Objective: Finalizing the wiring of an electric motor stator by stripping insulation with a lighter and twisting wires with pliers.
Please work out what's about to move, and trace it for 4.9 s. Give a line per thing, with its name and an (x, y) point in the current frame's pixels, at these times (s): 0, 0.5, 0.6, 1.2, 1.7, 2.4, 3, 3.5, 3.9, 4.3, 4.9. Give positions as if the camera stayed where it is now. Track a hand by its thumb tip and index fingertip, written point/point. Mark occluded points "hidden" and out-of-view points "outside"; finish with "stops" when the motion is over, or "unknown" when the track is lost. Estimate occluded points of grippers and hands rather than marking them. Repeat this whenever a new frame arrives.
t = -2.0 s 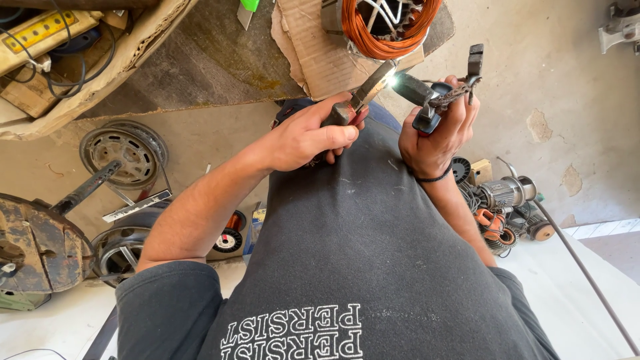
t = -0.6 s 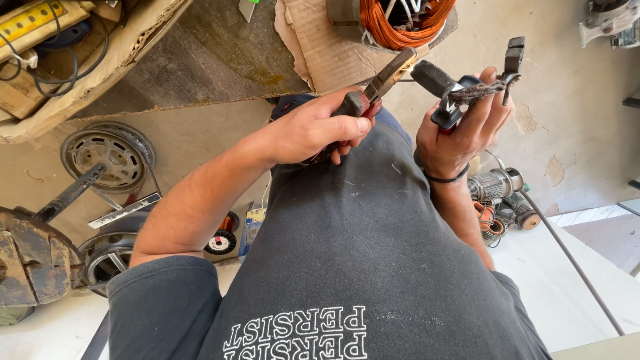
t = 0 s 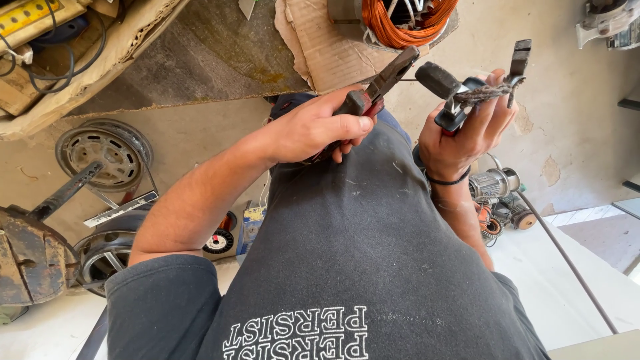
red and black handled pliers: (376, 91) (376, 90) (377, 91) (376, 89) (376, 90) (377, 90) (380, 88) (374, 105) (350, 115) (358, 120) (397, 124)
clamp with black carbon electrode: (460, 96) (461, 93) (463, 93) (468, 91) (463, 91) (463, 90) (474, 91) (487, 104) (481, 113) (487, 102) (505, 71)
left hand: (372, 124)/(365, 131) (373, 125)/(366, 130) (372, 124)/(366, 129) (373, 125)/(367, 129) (373, 125)/(368, 129) (375, 123)/(368, 128) (374, 124)/(372, 126) (344, 140)/(385, 95) (342, 151)/(362, 105) (360, 156)/(368, 106) (404, 151)/(414, 130)
right hand: (452, 106)/(497, 78) (453, 105)/(498, 76) (454, 105)/(499, 76) (456, 103)/(502, 72) (454, 103)/(500, 73) (456, 101)/(499, 71) (460, 104)/(506, 71) (443, 112)/(496, 83) (443, 120)/(490, 94) (452, 115)/(496, 83) (475, 92)/(514, 47)

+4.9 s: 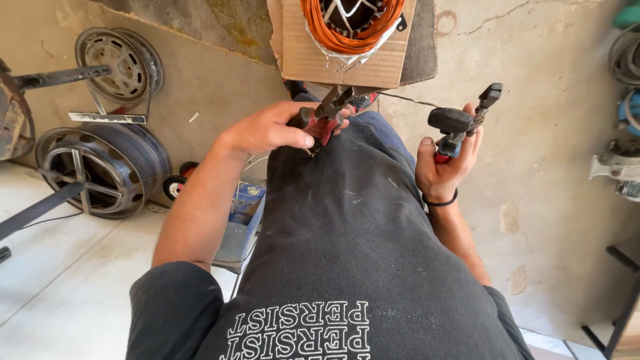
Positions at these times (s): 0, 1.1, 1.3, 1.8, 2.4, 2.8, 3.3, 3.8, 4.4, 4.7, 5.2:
red and black handled pliers: (324, 116) (329, 77) (314, 77) (320, 91) (291, 113) (300, 102) (308, 90) (310, 89) (326, 89) (331, 93) (334, 92)
clamp with black carbon electrode: (458, 127) (488, 119) (492, 116) (476, 113) (446, 126) (388, 152) (362, 175) (362, 176) (379, 153) (379, 142) (384, 138)
motor stator with copper windings: (351, 20) (371, 2) (371, 2) (370, 4) (352, 16) stops
left hand: (320, 144)/(338, 130) (362, 66)/(338, 60) (347, 64)/(330, 60) (346, 80)/(332, 75) (310, 124)/(304, 111) (308, 132)/(306, 126) (309, 113)/(308, 115) (315, 112)/(312, 117) (332, 110)/(325, 106) (312, 116)/(329, 108) (315, 114)/(329, 105)
right hand: (428, 136)/(472, 107) (462, 138)/(492, 105) (465, 136)/(496, 103) (454, 131)/(480, 99) (425, 137)/(451, 104) (367, 157)/(396, 134) (345, 174)/(378, 162) (344, 174)/(376, 163) (367, 162)/(399, 149) (368, 154)/(401, 139) (374, 152)/(408, 134)

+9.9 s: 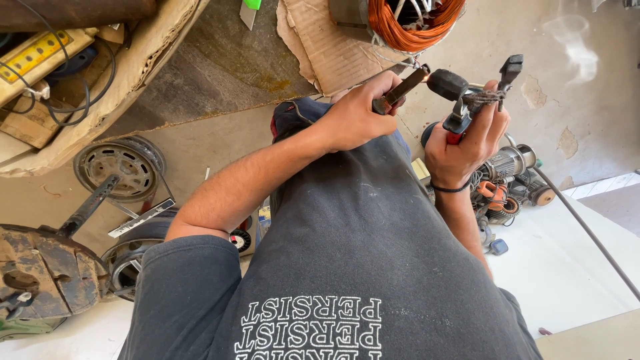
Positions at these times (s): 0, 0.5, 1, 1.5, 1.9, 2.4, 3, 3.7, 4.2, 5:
red and black handled pliers: (399, 91) (399, 90) (400, 91) (399, 92) (387, 94) (360, 106) (353, 108) (390, 123) (386, 102) (383, 102)
clamp with black carbon electrode: (465, 99) (465, 100) (464, 98) (467, 102) (469, 104) (451, 112) (466, 100) (468, 63) (475, 74) (463, 78)
left hand: (395, 123)/(398, 107) (396, 123)/(400, 106) (395, 122)/(397, 106) (394, 122)/(400, 105) (372, 127)/(413, 88) (350, 134)/(384, 107) (349, 136)/(374, 108) (397, 145)/(407, 107) (389, 128)/(407, 105) (385, 132)/(401, 110)
right hand: (456, 122)/(495, 87) (457, 126)/(495, 91) (455, 124)/(492, 89) (457, 128)/(495, 92) (450, 132)/(497, 93) (439, 137)/(478, 102) (447, 119)/(489, 84) (465, 80)/(483, 40) (462, 98)/(492, 54) (460, 107)/(479, 66)

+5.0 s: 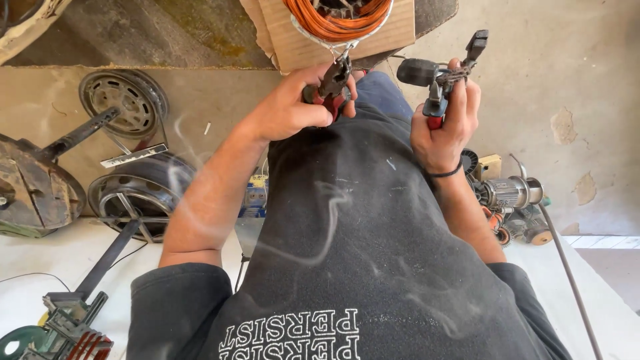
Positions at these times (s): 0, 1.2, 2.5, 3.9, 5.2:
red and black handled pliers: (332, 85) (332, 72) (337, 73) stops
clamp with black carbon electrode: (440, 82) (416, 87) stops
right hand: (433, 114)/(456, 72) (411, 108)/(449, 72) stops

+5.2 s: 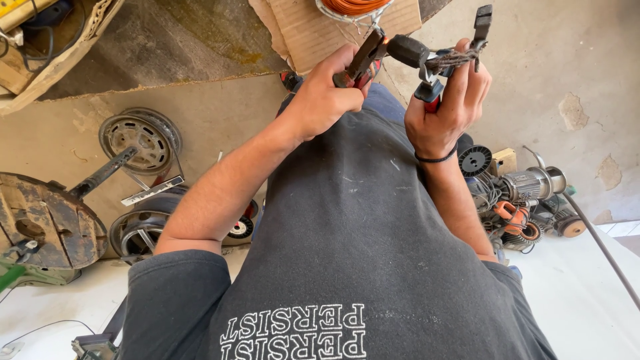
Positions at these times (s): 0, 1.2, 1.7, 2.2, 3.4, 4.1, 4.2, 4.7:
red and black handled pliers: (360, 64) (361, 67) (347, 75) (347, 76) (305, 88) (328, 78) (334, 83) (353, 95)
clamp with black carbon electrode: (433, 66) (437, 63) (447, 66) (447, 68) (435, 83) (415, 120) (418, 120) (462, 69)
left hand: (355, 101)/(360, 85) (354, 105)/(360, 89) (339, 109)/(365, 91) (341, 105)/(367, 94) (301, 117)/(321, 96) (327, 111)/(351, 88) (326, 118)/(352, 98) (366, 119)/(372, 88)
right hand: (433, 89)/(466, 47) (433, 91)/(469, 47) (434, 92)/(475, 50) (436, 92)/(477, 48) (427, 109)/(460, 66) (408, 145)/(439, 108) (410, 144)/(442, 107) (466, 91)/(485, 46)

